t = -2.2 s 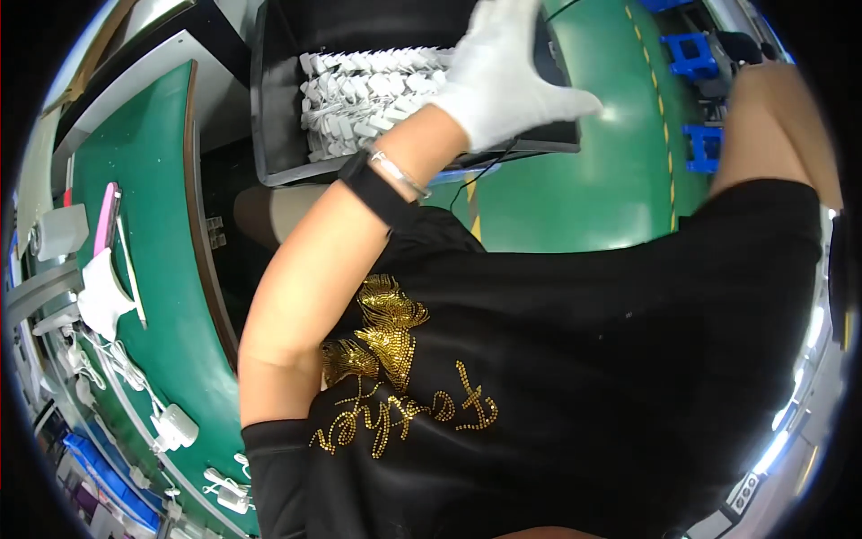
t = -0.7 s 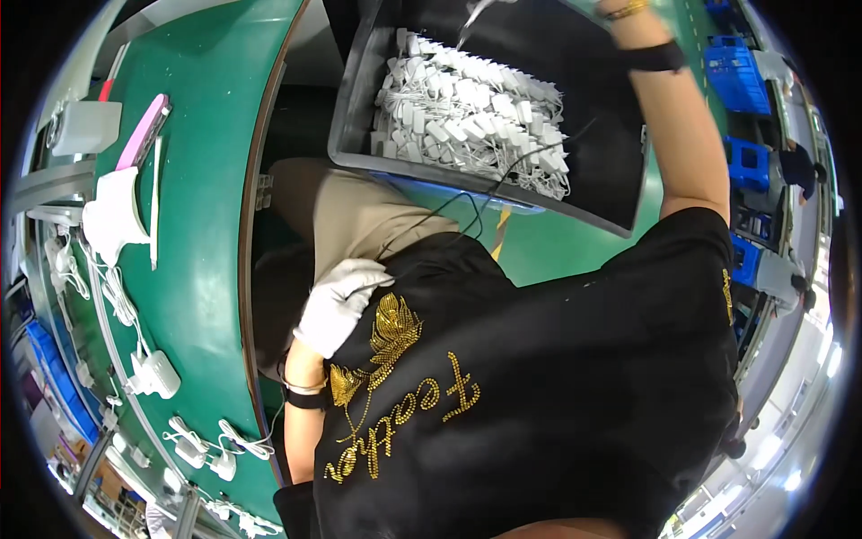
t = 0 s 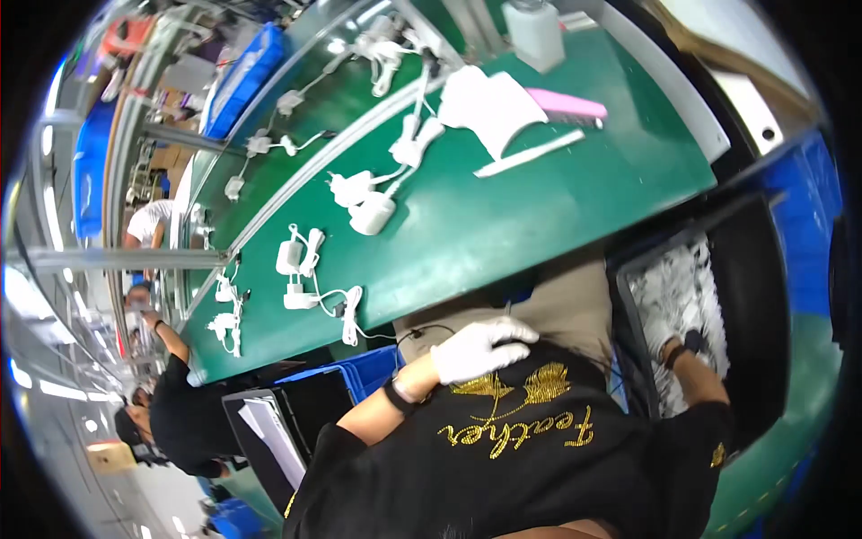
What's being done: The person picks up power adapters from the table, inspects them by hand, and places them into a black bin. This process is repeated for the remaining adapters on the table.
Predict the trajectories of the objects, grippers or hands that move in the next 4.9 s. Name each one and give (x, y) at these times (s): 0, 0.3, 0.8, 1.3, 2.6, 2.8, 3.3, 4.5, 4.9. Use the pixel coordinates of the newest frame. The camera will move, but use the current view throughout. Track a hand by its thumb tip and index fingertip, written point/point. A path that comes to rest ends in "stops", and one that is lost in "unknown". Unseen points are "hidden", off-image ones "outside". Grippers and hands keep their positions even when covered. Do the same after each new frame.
white power adapter: (373, 213) (373, 213) (373, 213) (373, 213) (355, 284) hidden hidden (379, 269) (373, 273)
white power adapter: (290, 102) (290, 102) (290, 102) (290, 102) (290, 102) (290, 102) (257, 132) (401, 263) (391, 267)
white power adapter: hidden hidden hidden (344, 100) (262, 255) stops
white power adapter: (259, 143) (259, 143) (264, 139) (315, 111) (263, 226) stops
left hand: (522, 353)/(531, 337) (318, 195)/(316, 163) (303, 115)/(288, 103) (331, 141)/(339, 140) (390, 316)/(381, 273) (367, 295)/(362, 258) (304, 256)/(277, 229) (330, 280)/(361, 241) (380, 293)/(365, 247)
right hand: (638, 323)/(636, 315) (660, 288)/(653, 271) (370, 71)/(367, 31) (358, 109)/(366, 100) (312, 95)/(310, 76) (313, 48)/(315, 37) (269, 135)/(272, 132) (397, 301)/(409, 218) (395, 309)/(405, 227)

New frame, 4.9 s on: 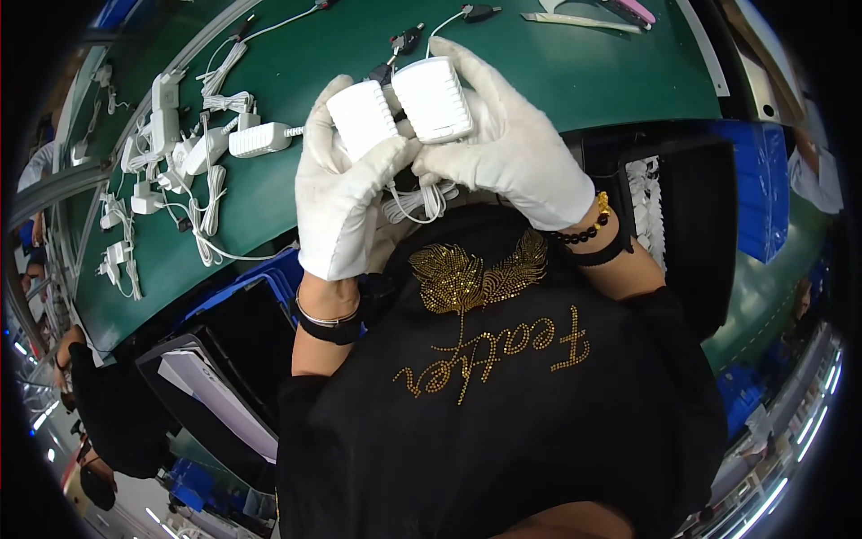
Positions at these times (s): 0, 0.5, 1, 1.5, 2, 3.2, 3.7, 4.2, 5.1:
white power adapter: (362, 119) (373, 144) (381, 153) (395, 188) (379, 164) (364, 144) (453, 29) (479, 48) hidden
white power adapter: (431, 98) (442, 112) (445, 133) (445, 121) (457, 111) (471, 72) outside outside hidden
left hand: (401, 138)/(347, 84) (410, 166)/(349, 98) (448, 180)/(375, 106) (466, 158)/(379, 104) (459, 157)/(366, 107) (429, 151)/(356, 82) outside outside (176, 96)/(235, 9)
right hand: (429, 163)/(427, 57) (438, 156)/(427, 69) (438, 172)/(435, 83) (464, 110)/(457, 37) (473, 132)/(445, 60) (452, 114)/(443, 29) outside outside (813, 266)/(811, 225)

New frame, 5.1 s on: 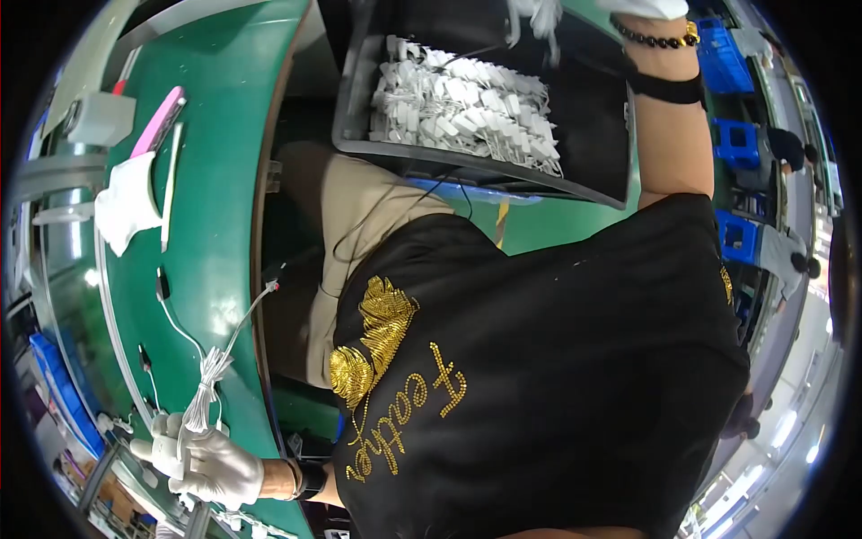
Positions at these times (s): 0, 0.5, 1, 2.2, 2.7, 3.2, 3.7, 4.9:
white power adapter: (218, 444) (218, 444) (218, 444) (218, 444) (218, 444) (218, 444) (218, 444) (207, 389)
white power adapter: (168, 451) (188, 388) (208, 364) (228, 371) (261, 360) (238, 383) (252, 516) (212, 464)
left hand: (177, 491)/(141, 439) (170, 426)/(165, 371) (186, 412)/(182, 354) (214, 396)/(210, 337) (223, 371)/(241, 303) (234, 385)/(235, 318) (259, 509)/(235, 466) (235, 437)/(205, 414)
right hand: outside (475, 114)/(457, 96) (471, 168)/(463, 163) (577, 135)/(579, 133) (560, 120)/(560, 122) (492, 199)/(494, 197) (214, 435)/(186, 454) (244, 413)/(191, 375)

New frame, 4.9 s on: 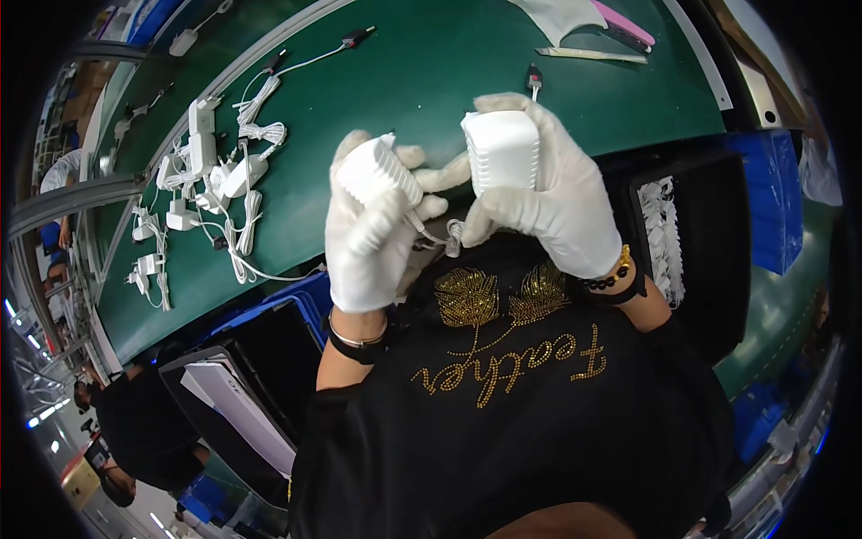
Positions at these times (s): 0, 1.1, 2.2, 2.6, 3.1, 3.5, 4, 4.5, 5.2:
white power adapter: (502, 151) hidden (684, 86) (748, 196) (763, 239) hidden hidden hidden hidden
white power adapter: (379, 175) hidden (640, 101) (731, 199) (754, 237) hidden hidden hidden hidden
white power adapter: (182, 43) (182, 43) (182, 43) outside outside (492, 27) (492, 27) (449, 37) (495, 129)
white power adapter: (121, 129) (121, 129) (121, 129) (206, 22) outside (395, 17) (395, 17) (279, 72) (438, 170)
left hand: (393, 193)/(374, 137) (522, 204)/(516, 161) outside outside outside (297, 44)/(294, 36) (352, 112)/(343, 70) (313, 67)/(275, 53) (475, 204)/(421, 118)
right hand: (479, 206)/(471, 117) (681, 46)/outside (760, 126)/(676, 47) unknown

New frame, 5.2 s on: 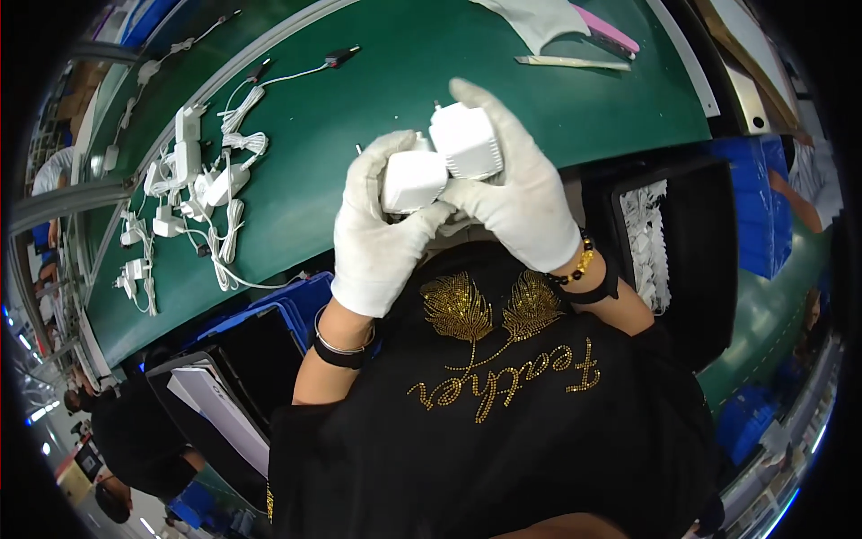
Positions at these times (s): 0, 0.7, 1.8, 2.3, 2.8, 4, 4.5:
white power adapter: (466, 140) (461, 157) (519, 72) (757, 150) (736, 240) hidden hidden
white power adapter: (414, 181) (384, 184) (480, 112) (641, 109) (720, 238) hidden hidden
white power adapter: (187, 159) (187, 159) hidden (348, 129) (339, 107) (227, 294) (275, 196)
white power adapter: (226, 183) (226, 183) hidden hidden hidden hidden (401, 6)
left hand: (450, 214)/(398, 128) (430, 205)/(385, 141) (143, 147)/(126, 144) (332, 137)/(301, 101) (316, 102)/(287, 79) (254, 345)/(212, 245) (331, 217)/(262, 156)
right hand: (443, 187)/(463, 85) (451, 204)/(448, 119) (568, 60)/(450, 53) (773, 175)/(689, 73) (726, 230)/(735, 239) (248, 229)/(241, 202) (476, 1)/(424, 0)

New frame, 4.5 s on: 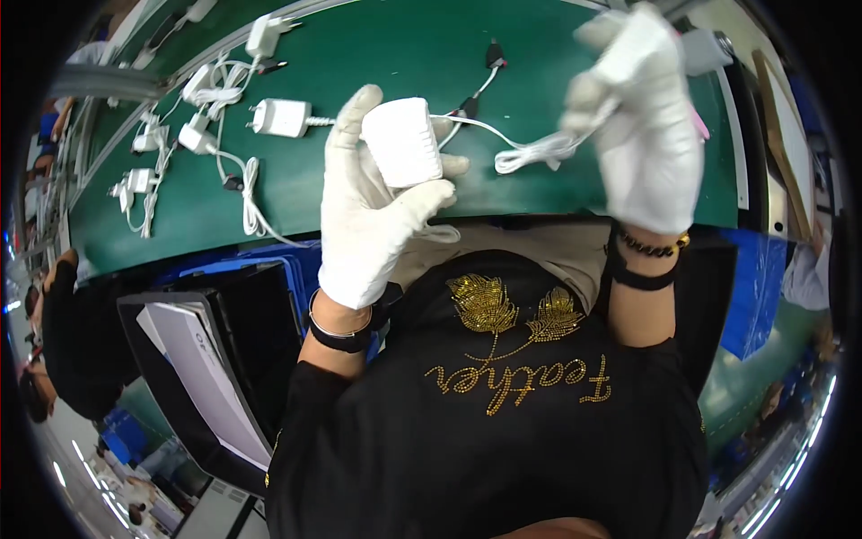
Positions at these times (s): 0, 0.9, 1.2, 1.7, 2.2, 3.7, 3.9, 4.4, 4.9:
white power adapter: (401, 141) (437, 142) (500, 131) (590, 126) (600, 124) (719, 341) (665, 310) hidden hidden
white power adapter: (630, 47) (572, 151) (526, 108) (640, 112) (644, 100) (732, 346) (674, 311) hidden hidden
white power adapter: hidden outside outside outside outside (604, 49) (604, 49) (604, 49) outside
white power adapter: hidden outside outside outside outside outside (391, 61) (370, 77) (423, 68)
left hand: (447, 188)/(377, 94) (398, 110)/(473, 98) (512, 71)/(515, 52) outside outside (448, 23)/(450, 4) (466, 145)/(521, 126) (444, 172)/(486, 135) (477, 86)/(466, 69)
right hand: (677, 80)/(631, 46) (535, 176)/(574, 106) (533, 126)/(562, 58) (677, 118)/(611, 69) (669, 105)/(625, 68) (728, 347)/(730, 338) (669, 302)/(680, 319) (677, 288)/(685, 293) (542, 29)/(547, 9)

